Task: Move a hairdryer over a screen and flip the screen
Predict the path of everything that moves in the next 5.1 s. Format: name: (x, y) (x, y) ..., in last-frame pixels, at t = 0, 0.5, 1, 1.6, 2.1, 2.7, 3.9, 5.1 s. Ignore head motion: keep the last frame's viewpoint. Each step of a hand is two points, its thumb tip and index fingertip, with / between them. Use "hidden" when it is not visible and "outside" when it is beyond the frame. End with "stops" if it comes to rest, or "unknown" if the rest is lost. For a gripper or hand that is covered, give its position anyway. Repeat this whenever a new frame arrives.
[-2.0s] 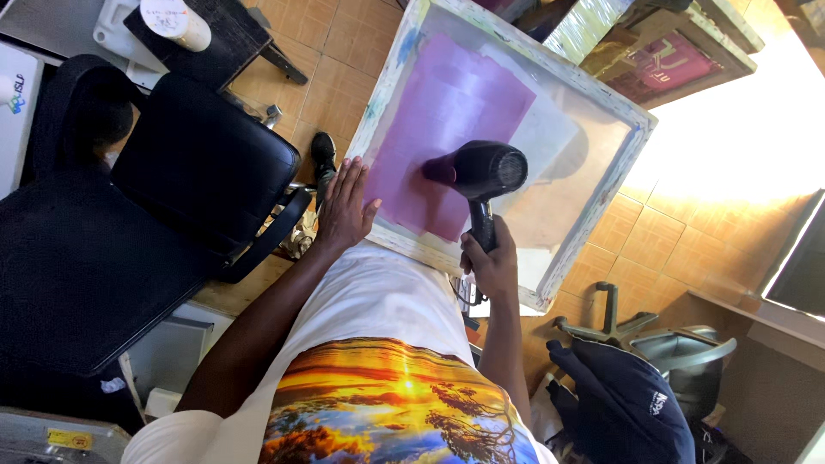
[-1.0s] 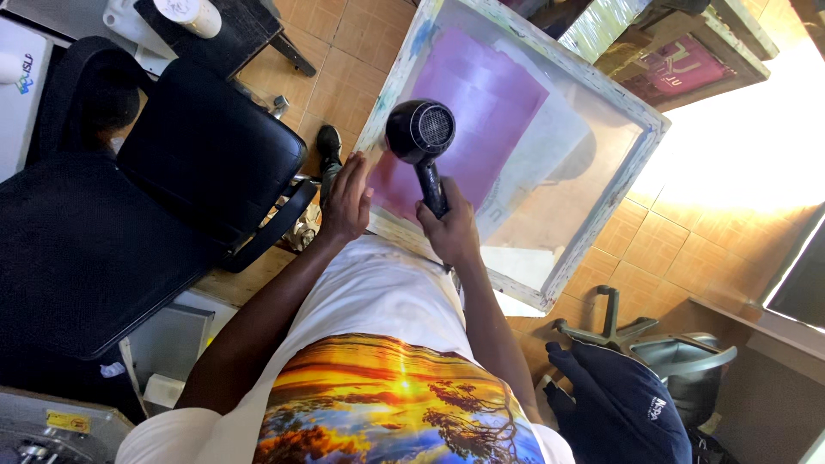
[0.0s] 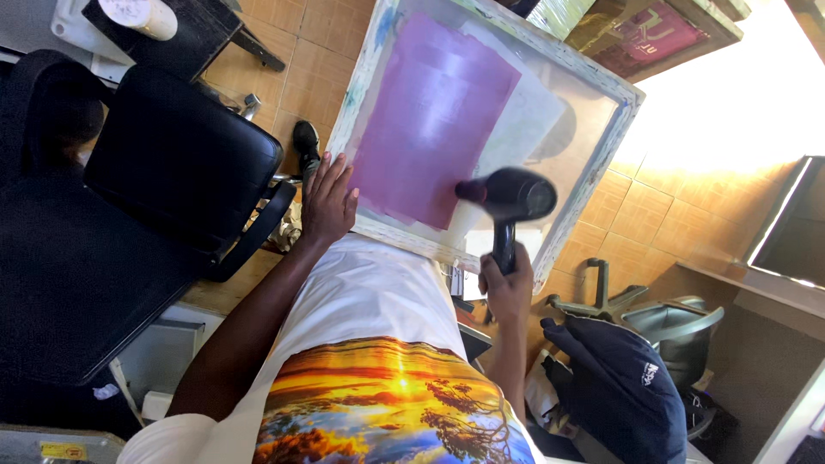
black hairdryer: (513, 197) (545, 77) outside (420, 74) (398, 153) (463, 209) (530, 115) outside
left hand: (357, 188)/(354, 167) (357, 186)/(351, 165) (357, 187)/(351, 167) (359, 188)/(353, 167) (357, 191)/(343, 162) (366, 202)/(361, 177) stops
right hand: (485, 258)/(489, 249) (509, 147)/(522, 145) (448, 84)/(460, 78) (408, 149)/(417, 144) (399, 220)/(406, 207) (456, 274)/(459, 260) (492, 179)/(504, 177) (445, 80)/(461, 64)

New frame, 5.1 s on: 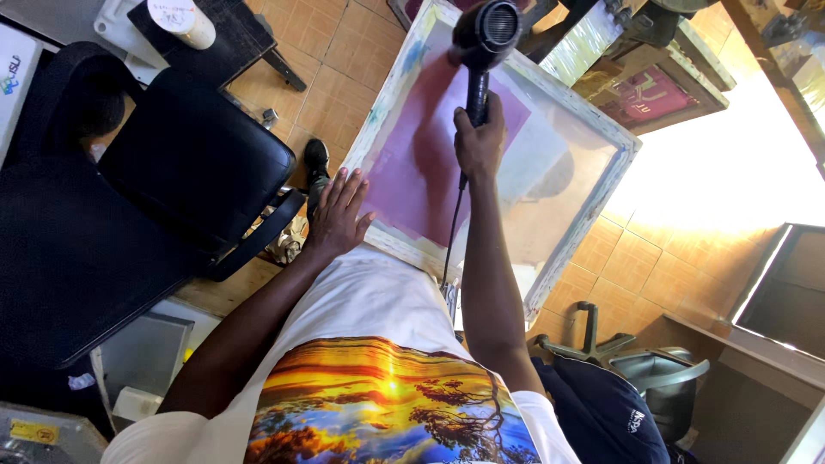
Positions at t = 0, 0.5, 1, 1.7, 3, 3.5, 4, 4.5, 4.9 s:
black hairdryer: (485, 37) (416, 126) (399, 178) (515, 222) (530, 57) (453, 100) (439, 205) (513, 191) (550, 152)
left hand: (376, 213)/(367, 182) (373, 212)/(360, 180) (345, 205)/(338, 175) (348, 177)/(337, 171) (361, 195)/(352, 164) (378, 216)/(378, 175) (381, 225)/(381, 179) (384, 218)/(386, 188) (386, 217)/(385, 186)
right hand: (460, 109)/(475, 98) (415, 198)/(420, 181) (407, 243)/(412, 228) (487, 279)/(492, 273) (488, 124)/(499, 121) (437, 171)/(445, 165) (429, 268)/(436, 259) (477, 248)/(490, 242) (505, 205)/(516, 208)

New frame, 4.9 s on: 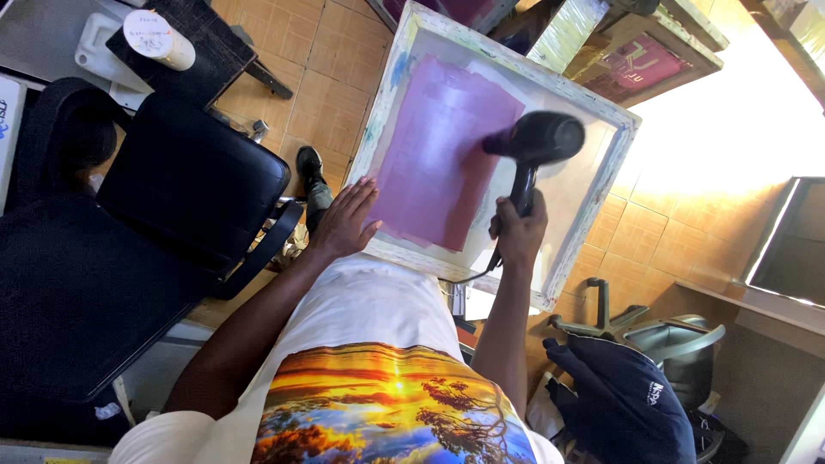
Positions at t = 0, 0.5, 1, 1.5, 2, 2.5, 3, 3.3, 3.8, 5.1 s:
black hairdryer: (540, 140) (547, 87) (450, 101) (495, 210) (664, 268) (786, 369) (655, 288) (614, 236) (514, 180) (555, 215)
screen printing frame with pink patch: (487, 155) (483, 154) (484, 154) (485, 152) (503, 161) (739, 185) (585, 100) (473, 88) (445, 105) (447, 120)
left hand: (383, 222)/(379, 191) (381, 219)/(373, 188) (377, 247)/(378, 203) (383, 243)/(405, 233) (399, 259)/(438, 258) (486, 153)/(626, 125) (419, 139)/(445, 13) (335, 154)/(338, 69) (312, 173)/(311, 115) (320, 194)/(312, 146)
right hand: (501, 198)/(512, 200) (506, 148)/(517, 145) (435, 173)/(444, 169) (479, 275)/(484, 263) (583, 318)/(607, 286) (640, 387)/(691, 362) (573, 322)/(591, 297) (549, 284)/(564, 264) (475, 242)/(486, 239) (512, 261)/(520, 263)

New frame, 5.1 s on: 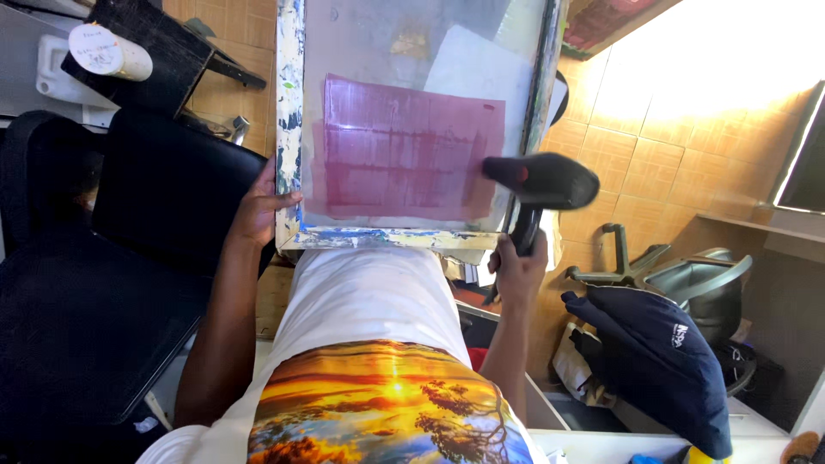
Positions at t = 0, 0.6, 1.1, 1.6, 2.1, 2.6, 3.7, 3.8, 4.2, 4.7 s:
black hairdryer: (544, 183) (551, 107) (541, 108) (407, 84) (364, 85) (399, 136) (512, 210) (517, 206) (533, 189) (523, 176)
right hand: (504, 238)/(512, 240) (507, 172)/(513, 172) (497, 174)/(505, 170) (401, 170)/(411, 160) (375, 176)/(380, 151) (396, 219)/(404, 209) (480, 270)/(487, 263) (482, 262)/(487, 257) (493, 246)/(503, 241) (486, 235)/(494, 231)

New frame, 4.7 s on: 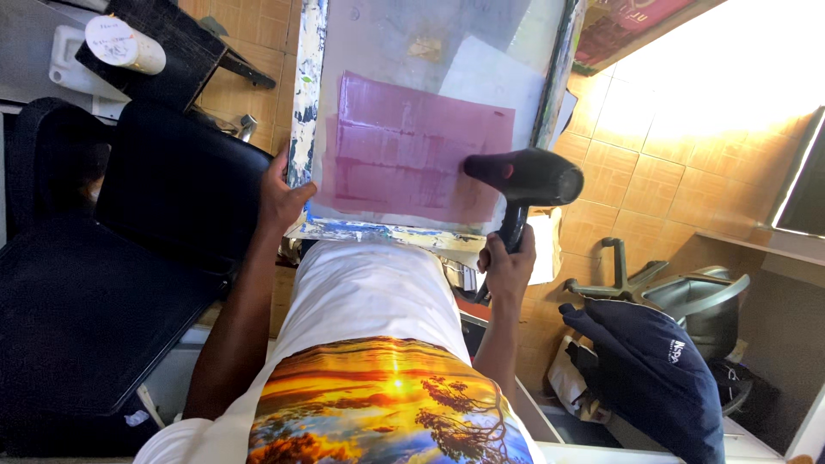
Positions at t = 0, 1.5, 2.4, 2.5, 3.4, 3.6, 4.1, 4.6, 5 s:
black hairdryer: (531, 179) (455, 139) (413, 131) (408, 150) (414, 172) (433, 193) (504, 212) (484, 184) (483, 181)
left hand: (313, 181)/(293, 133) (335, 177)/(305, 140) (332, 174)/(312, 140) (325, 167)/(308, 140) (329, 161)/(310, 145) (332, 166)/(314, 154) stops
right hand: (491, 236)/(499, 232) (440, 211)/(448, 206) (406, 212)/(414, 204) (406, 227)/(415, 215) (419, 245)/(425, 224) (436, 264)/(441, 245) (481, 276)/(486, 268) (462, 251)/(468, 244) (462, 249)/(470, 239)

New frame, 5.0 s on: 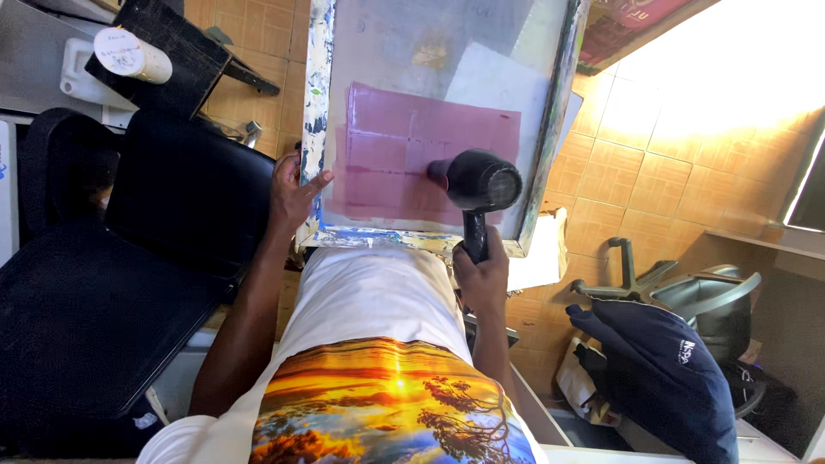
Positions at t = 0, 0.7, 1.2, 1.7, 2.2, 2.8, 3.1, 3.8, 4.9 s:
black hairdryer: (480, 183) (434, 169) (395, 167) (425, 165) (394, 81) (396, 124) (421, 167) (536, 196) (544, 199)
left hand: (332, 171)/(314, 165) (325, 165)/(314, 166) (310, 161)/(314, 170) (312, 159)/(315, 164) (312, 162)/(313, 167) (314, 160)/(315, 161) (316, 159)/(316, 163) (331, 171)/(315, 160) (330, 171)/(315, 160)
right hand: (460, 251)/(468, 240) (428, 243)/(434, 235) (406, 246)/(407, 226) (422, 239)/(429, 223) (400, 170)/(406, 151) (402, 208)/(406, 193) (423, 244)/(425, 228) (502, 260)/(510, 252) (500, 255)/(510, 248)

